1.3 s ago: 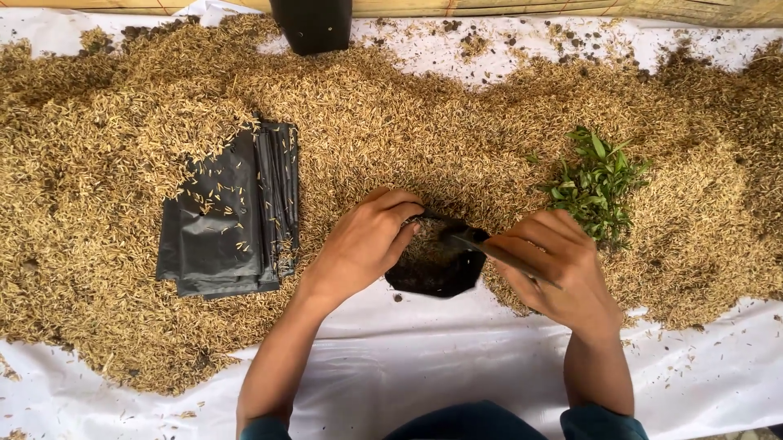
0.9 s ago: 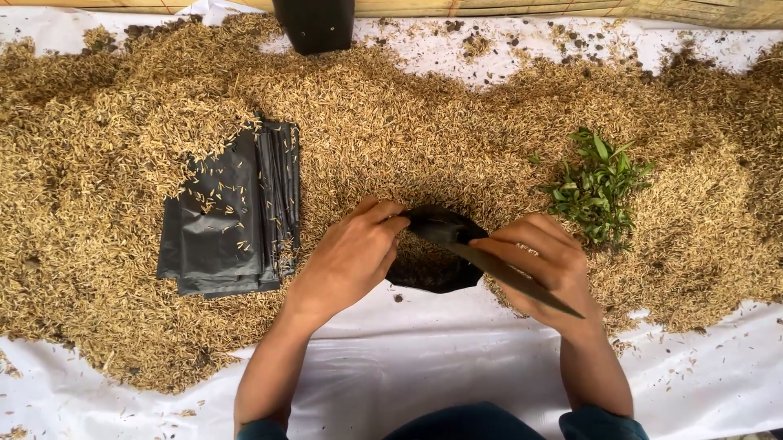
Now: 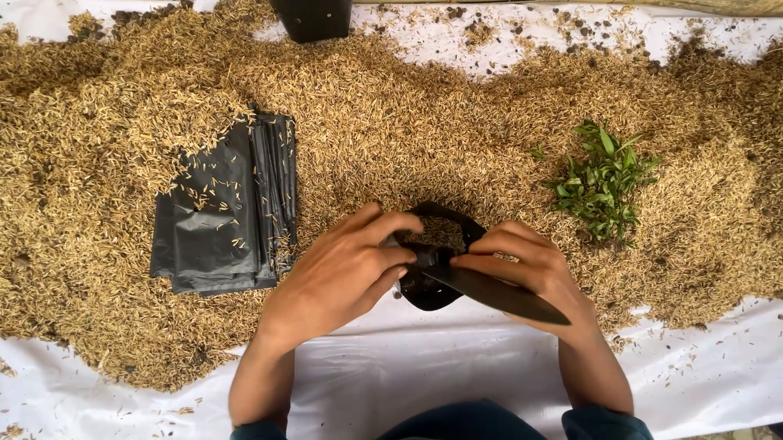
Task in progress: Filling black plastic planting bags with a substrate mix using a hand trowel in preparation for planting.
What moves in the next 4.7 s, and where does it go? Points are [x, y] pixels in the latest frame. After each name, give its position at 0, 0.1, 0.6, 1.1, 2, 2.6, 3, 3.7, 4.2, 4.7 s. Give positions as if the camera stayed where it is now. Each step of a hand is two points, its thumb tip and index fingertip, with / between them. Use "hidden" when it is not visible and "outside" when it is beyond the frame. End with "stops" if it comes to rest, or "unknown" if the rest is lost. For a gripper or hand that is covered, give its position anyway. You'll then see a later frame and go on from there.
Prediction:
dark hand trowel: [478, 286] [471, 280] [492, 278] [501, 270] [473, 280] [467, 277] [487, 282] [496, 278] [497, 273] [481, 273]
left hand: [395, 270]/[409, 263] [383, 280]/[409, 277] [390, 282]/[405, 273] [385, 275]/[386, 270] [393, 244]/[398, 224] [360, 273]/[379, 279] [391, 295]/[387, 308] [418, 330]/[415, 268] [436, 322]/[425, 211] [398, 233]/[401, 220]
right hand: [464, 272]/[461, 270] [465, 276]/[463, 279] [485, 269]/[485, 270] [493, 263]/[492, 262] [448, 263]/[447, 259] [454, 267]/[455, 273] [478, 286]/[468, 273] [487, 280]/[482, 273] [490, 275]/[489, 256] [469, 259]/[470, 251]

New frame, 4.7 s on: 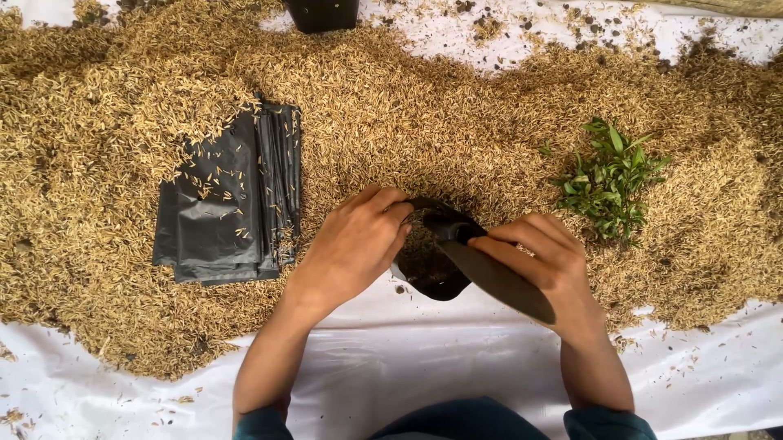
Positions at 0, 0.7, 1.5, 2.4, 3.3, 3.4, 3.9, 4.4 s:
dark hand trowel: [487, 270] [471, 275] [475, 290] [494, 318] [496, 292] [487, 288] [470, 288] [462, 295]
left hand: [403, 226]/[407, 213] [382, 252]/[410, 205] [394, 288]/[410, 281] [436, 270]/[433, 264] [418, 227]/[424, 207] [410, 223]/[411, 211] [374, 248]/[407, 203] [414, 235]/[422, 213]
right hand: [475, 256]/[477, 247] [453, 256]/[451, 250] [469, 279]/[465, 279] [493, 312]/[473, 278] [491, 283]/[482, 258] [489, 282]/[475, 252] [465, 285]/[454, 255] [450, 278]/[439, 264]

